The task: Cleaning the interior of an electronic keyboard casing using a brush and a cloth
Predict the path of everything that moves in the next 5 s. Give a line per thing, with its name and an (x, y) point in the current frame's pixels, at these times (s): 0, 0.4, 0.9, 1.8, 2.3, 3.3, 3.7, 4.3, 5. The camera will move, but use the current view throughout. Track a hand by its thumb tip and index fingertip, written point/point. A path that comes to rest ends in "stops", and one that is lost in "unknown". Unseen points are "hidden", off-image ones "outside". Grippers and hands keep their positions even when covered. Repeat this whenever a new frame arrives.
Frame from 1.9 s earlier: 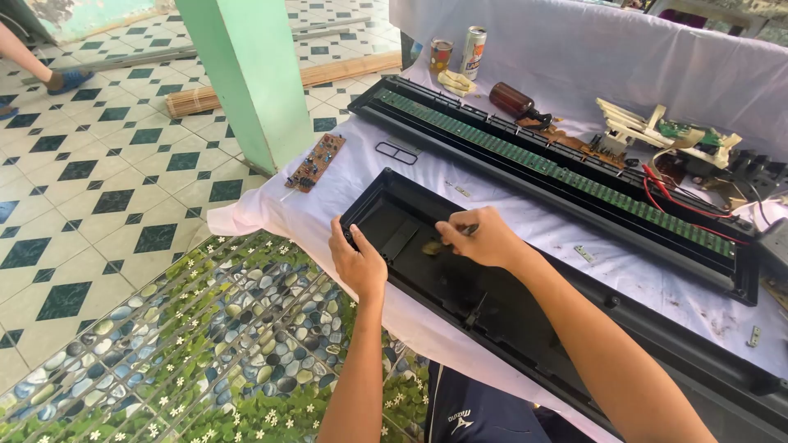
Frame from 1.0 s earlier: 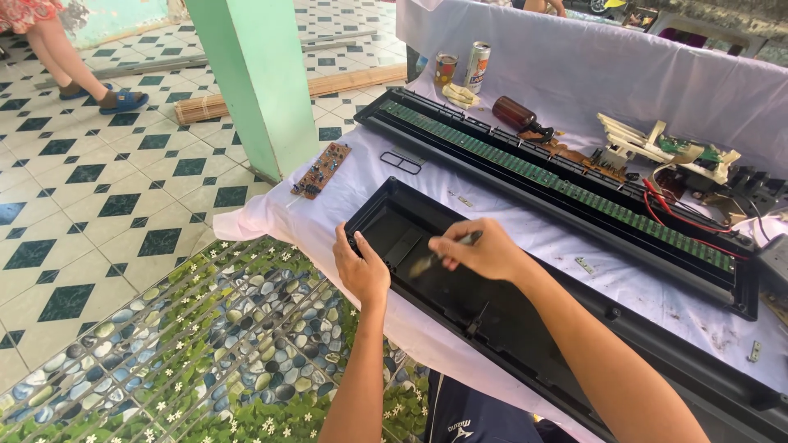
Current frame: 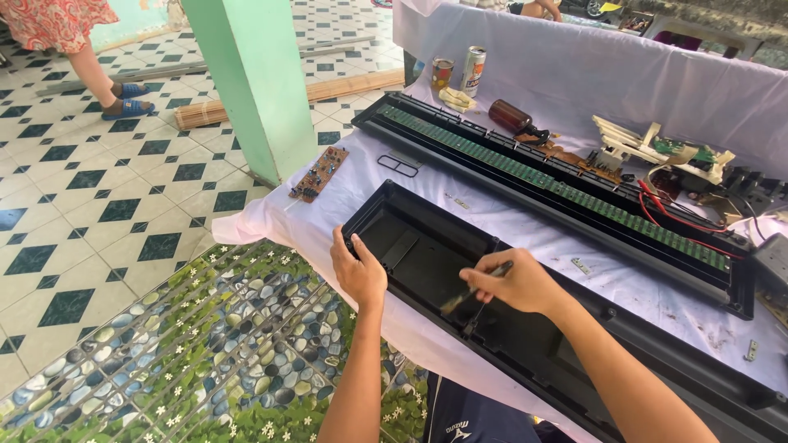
small paintbrush: (473, 289) (495, 261) (496, 289) (539, 285) (525, 319) (524, 292) (518, 279) (529, 304) (535, 328)
left hand: (351, 237)/(340, 226) (351, 237)/(340, 227) (349, 236)/(338, 227) (426, 240)/(414, 227) (424, 250)/(420, 233) (410, 240)/(415, 235) (403, 243)/(416, 239) stops
right hand: (464, 278)/(470, 290) (488, 250)/(493, 263) (492, 276)/(495, 287) (529, 273)/(534, 284) (519, 309)/(523, 317) (519, 293)/(520, 284) (514, 279)/(517, 275) (528, 307)/(525, 301) (532, 328)/(532, 319)

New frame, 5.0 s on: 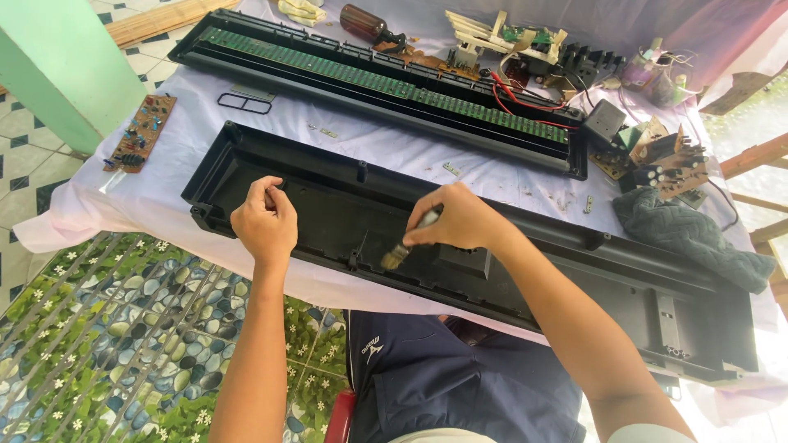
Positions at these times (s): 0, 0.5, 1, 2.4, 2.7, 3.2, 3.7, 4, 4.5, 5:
small paintbrush: (410, 239) (382, 185) (303, 182) (315, 205) (318, 185) (315, 216) (318, 222) (309, 200) (301, 206) (316, 213)
left hand: (266, 189)/(280, 186) (259, 190)/(276, 183) (252, 195)/(271, 190) (257, 196)/(275, 193) (258, 195)/(275, 192) (256, 194)/(277, 191) (255, 193)/(276, 191) (249, 193)/(267, 185) (243, 189)/(257, 178) (249, 187)/(268, 187)
right hand: (408, 239)/(406, 230) (382, 187)/(382, 180) (301, 187)/(304, 182) (313, 207)/(317, 204) (318, 186)/(320, 186) (316, 215)/(319, 213) (320, 221)/(321, 221) (307, 201)/(304, 201) (294, 216)/(294, 213) (321, 214)/(320, 212)

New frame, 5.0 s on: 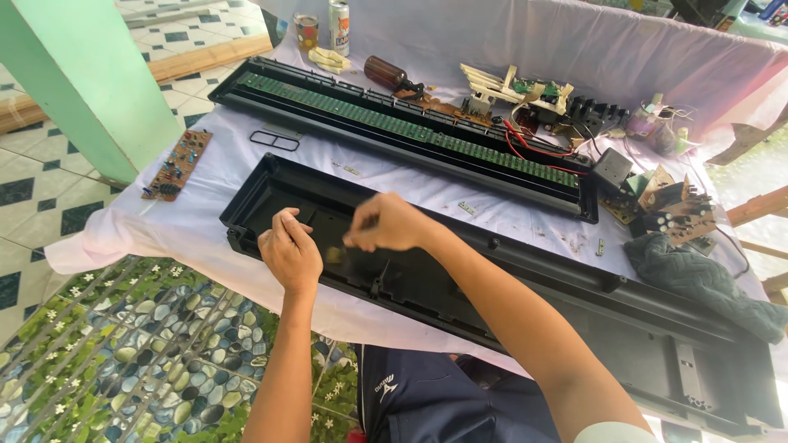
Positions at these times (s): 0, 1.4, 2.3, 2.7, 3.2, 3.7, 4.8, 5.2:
small paintbrush: (347, 242) (367, 220) (305, 166) (352, 196) (357, 183) (365, 207) (422, 228) (423, 228)
right hand: (352, 243)/(351, 241) (363, 216)/(367, 215) (300, 163)/(304, 164) (344, 186)/(346, 183) (351, 178)/(357, 176) (357, 197)/(367, 199) (417, 222)/(424, 222) (416, 224)/(430, 230)

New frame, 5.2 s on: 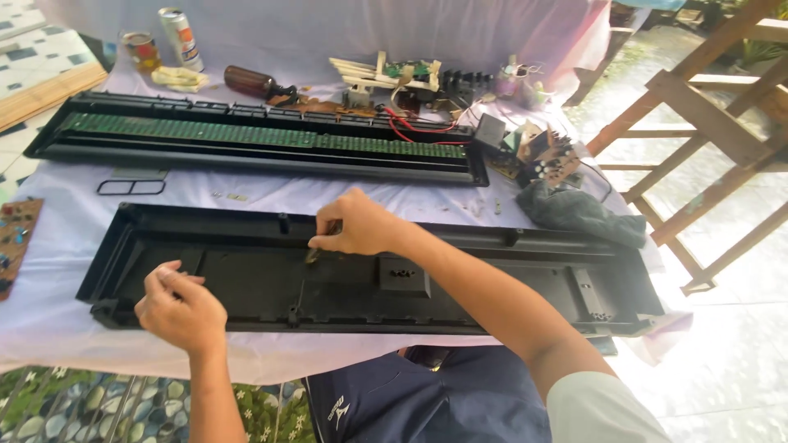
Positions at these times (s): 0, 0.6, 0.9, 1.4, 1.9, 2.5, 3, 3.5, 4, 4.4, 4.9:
small paintbrush: (320, 245) (350, 252) (350, 253) (326, 247) (334, 249) (329, 246) (309, 273) (329, 273) (332, 265) (326, 268) (314, 266)
right hand: (311, 244)/(328, 245) (339, 245)/(353, 245) (341, 245)/(358, 248) (317, 247)/(333, 249) (329, 250)/(346, 251) (320, 246)/(333, 247) (304, 277)/(315, 276) (325, 273)/(340, 271) (324, 265)/(339, 266) (321, 267)/(338, 269) (308, 270)/(317, 267)

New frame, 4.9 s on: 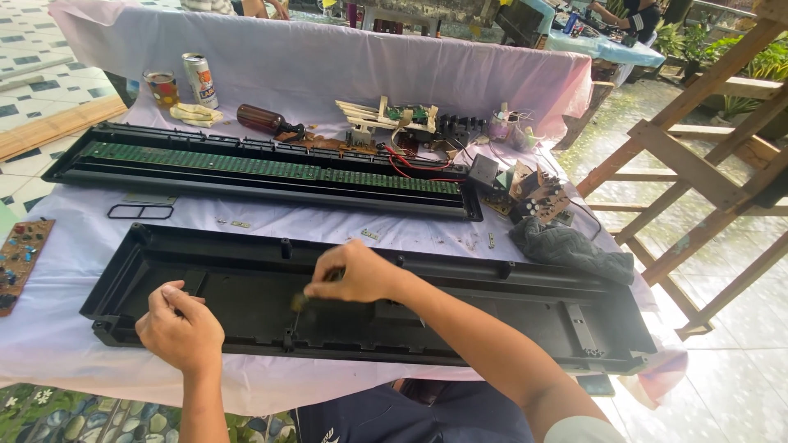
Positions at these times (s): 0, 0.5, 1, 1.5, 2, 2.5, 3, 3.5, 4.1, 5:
small paintbrush: (313, 290) (331, 302) (330, 276) (328, 282) (361, 278) (343, 272) (350, 280) (360, 268) (361, 287) (366, 285)
right hand: (307, 295)/(316, 292) (327, 300)/(342, 301) (323, 277)/(336, 279) (326, 284)/(339, 286) (350, 273)/(365, 274) (336, 273)/(348, 276) (345, 278)/(356, 281) (350, 266)/(365, 271) (356, 283)/(356, 282) (367, 278)/(363, 274)

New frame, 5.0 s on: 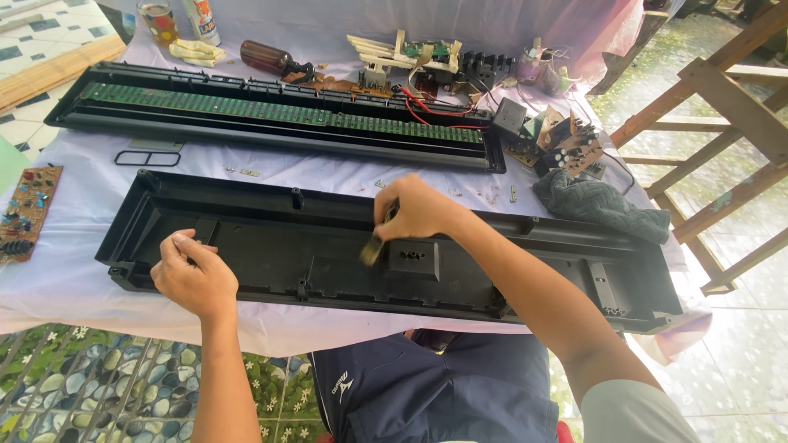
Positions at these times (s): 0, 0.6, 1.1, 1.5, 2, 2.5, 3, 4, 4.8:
small paintbrush: (378, 237) (385, 230) (394, 215) (409, 220) (439, 212) (451, 224) (376, 195) (378, 203) (419, 212)
right hand: (378, 230)/(374, 226) (381, 221)/(388, 221) (385, 203)/(398, 208) (397, 207)/(421, 215) (437, 198)/(451, 209) (443, 209)/(462, 218) (371, 189)/(381, 185) (371, 192)/(383, 196) (421, 207)/(430, 209)

